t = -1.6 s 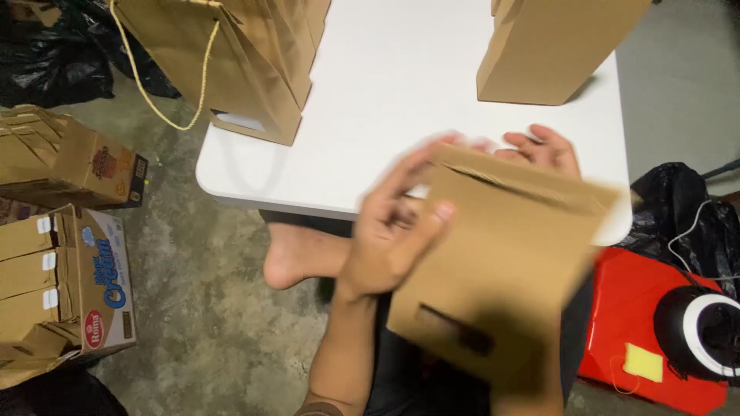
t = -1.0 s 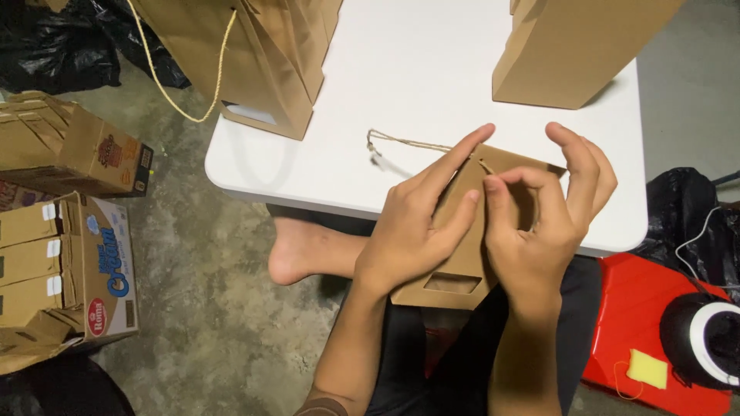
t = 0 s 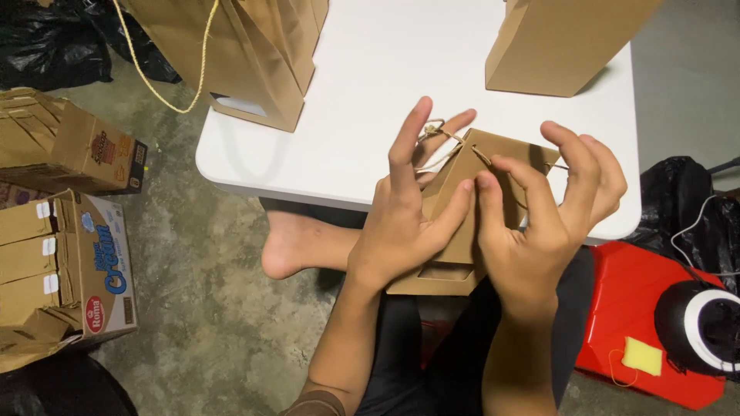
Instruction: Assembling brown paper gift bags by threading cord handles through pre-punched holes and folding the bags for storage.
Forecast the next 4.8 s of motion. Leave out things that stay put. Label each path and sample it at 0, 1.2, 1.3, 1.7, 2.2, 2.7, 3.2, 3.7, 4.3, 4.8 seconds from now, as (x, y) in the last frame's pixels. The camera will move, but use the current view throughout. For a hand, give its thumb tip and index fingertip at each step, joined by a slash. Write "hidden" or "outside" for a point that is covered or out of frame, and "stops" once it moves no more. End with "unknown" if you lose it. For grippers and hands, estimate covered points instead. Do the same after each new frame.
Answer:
brown paper gift bag with cord handles: (468, 217) (461, 214) (461, 212) (461, 207) (449, 209) (443, 244) (417, 234) (406, 246) (391, 227) (404, 267)
left hand: (468, 184)/(427, 103) (453, 163)/(450, 133) (452, 162)/(451, 128) (456, 169)/(449, 119) (431, 175)/(443, 159) (444, 215)/(459, 195) (417, 196)/(429, 175) (426, 213)/(442, 198) (414, 193)/(420, 174) (428, 235)/(437, 215)
right hand: (492, 159)/(492, 161) (530, 186)/(513, 192) (536, 191)/(520, 197) (536, 194)/(516, 204) (636, 199)/(622, 194) (505, 208)/(483, 192) (586, 189)/(613, 174) (489, 201)/(479, 219) (504, 226)/(489, 231) (578, 220)/(564, 257)

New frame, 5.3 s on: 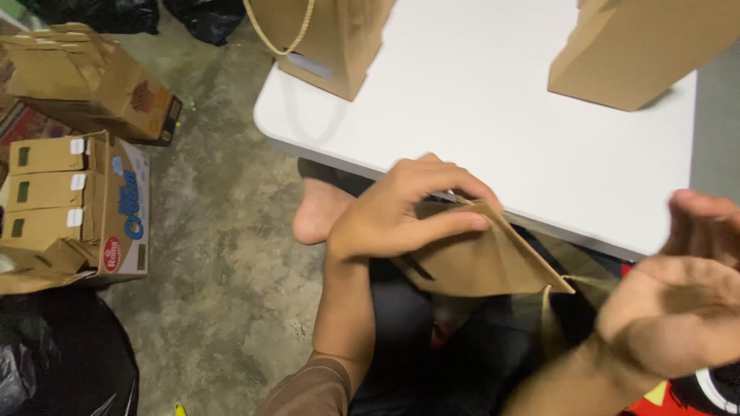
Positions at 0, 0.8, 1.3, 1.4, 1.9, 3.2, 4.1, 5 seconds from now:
brown paper gift bag with cord handles: (474, 257) (26, 196) (108, 155) (131, 142) (129, 179) (153, 100) (223, 28) outside
left hand: (488, 223)/(503, 215) (206, 97)/(193, 66) (253, 96)/(233, 62) (264, 89)/(236, 47) (269, 132)/(251, 89) (283, 100)/(235, 51) (356, 109)/(232, 22) (379, 105)/outside
right hand: outside/(730, 211) (314, 174)/(326, 116) (318, 168)/(327, 120) (319, 156)/(330, 114) (323, 180)/(332, 138) (323, 111)/(328, 70) (328, 118)/(369, 67) (395, 180)/(424, 147)

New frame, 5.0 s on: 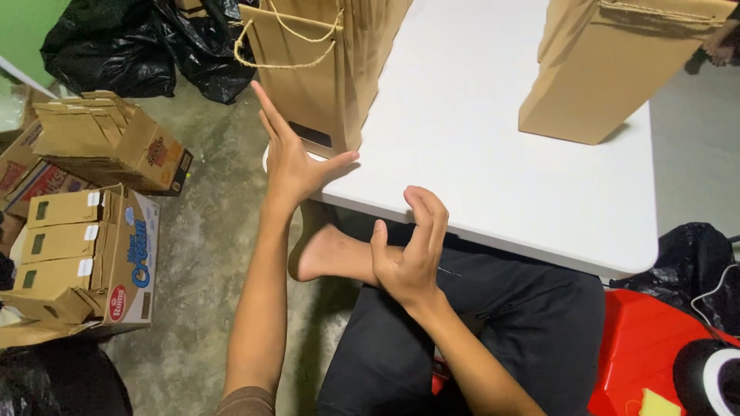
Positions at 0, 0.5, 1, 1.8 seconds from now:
left hand: (367, 157)/(248, 75) (376, 148)/(263, 65) (375, 139)/(263, 57) (385, 131)/(280, 49)
right hand: (384, 221)/(406, 191) (458, 188)/(511, 158) (543, 164)/(602, 140) (518, 164)/(561, 141)

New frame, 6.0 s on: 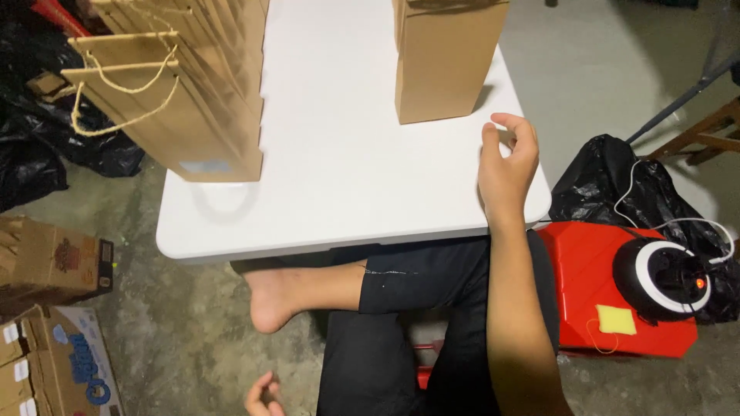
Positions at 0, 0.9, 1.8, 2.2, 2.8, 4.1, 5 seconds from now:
brown paper gift bag with cord handles: (446, 62) (446, 62) (432, 65) (409, 83) (414, 95) (435, 85) (377, 149)
left hand: (267, 398)/(269, 379) (438, 89)/(394, 47) (393, 72)/(389, 56) (378, 72)/(377, 59) (380, 73)/(410, 62) (409, 95)/(410, 94) (409, 193)/(384, 153)
right hand: (494, 130)/(490, 120) (443, 131)/(499, 83) (465, 131)/(461, 114) (450, 142)/(442, 147) (425, 156)/(432, 115) (437, 132)/(456, 101) (423, 187)/(399, 163)

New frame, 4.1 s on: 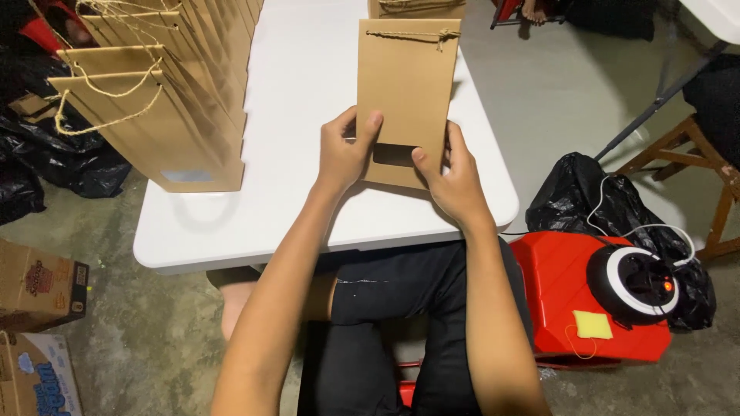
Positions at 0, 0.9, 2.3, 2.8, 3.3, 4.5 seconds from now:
brown paper gift bag with cord handles: (405, 104) (353, 161) (358, 237) (362, 252) (340, 265) (354, 241)
left hand: (383, 113)/(385, 113) (383, 202)/(359, 166) (320, 207)/(321, 181) (324, 203)/(327, 173) (306, 226)/(344, 191) (321, 239)/(310, 200)
right hand: (408, 146)/(426, 119) (395, 195)/(373, 175) (391, 170)/(391, 159) (392, 189)/(372, 168) (374, 174)/(364, 172) (372, 172)/(371, 163)

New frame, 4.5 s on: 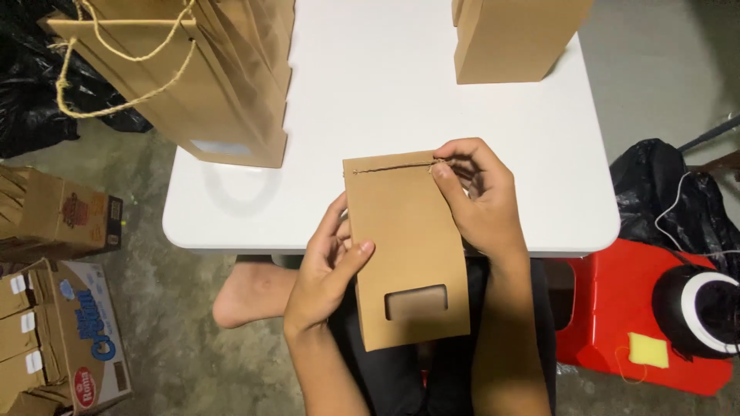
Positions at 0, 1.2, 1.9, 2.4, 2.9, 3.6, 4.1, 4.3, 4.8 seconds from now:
brown paper gift bag with cord handles: (407, 250) (409, 259) (523, 341) (376, 263) (387, 266) (389, 264) (393, 279) stops
left hand: (368, 242)/(358, 189) (375, 250)/(377, 200) (459, 265)/(486, 217) (323, 214)/(333, 191) (352, 212)/(358, 187) (347, 214)/(350, 188) (375, 220)/(360, 183) (373, 223)/(328, 178) (370, 221)/(355, 201)
right hand: (439, 166)/(438, 153) (470, 142)/(478, 135) (409, 171)/(405, 168) (405, 199)/(402, 177) (382, 177)/(382, 186) (464, 155)/(487, 123) (364, 190)/(373, 199) (362, 186)/(387, 203) (382, 177)/(398, 191)

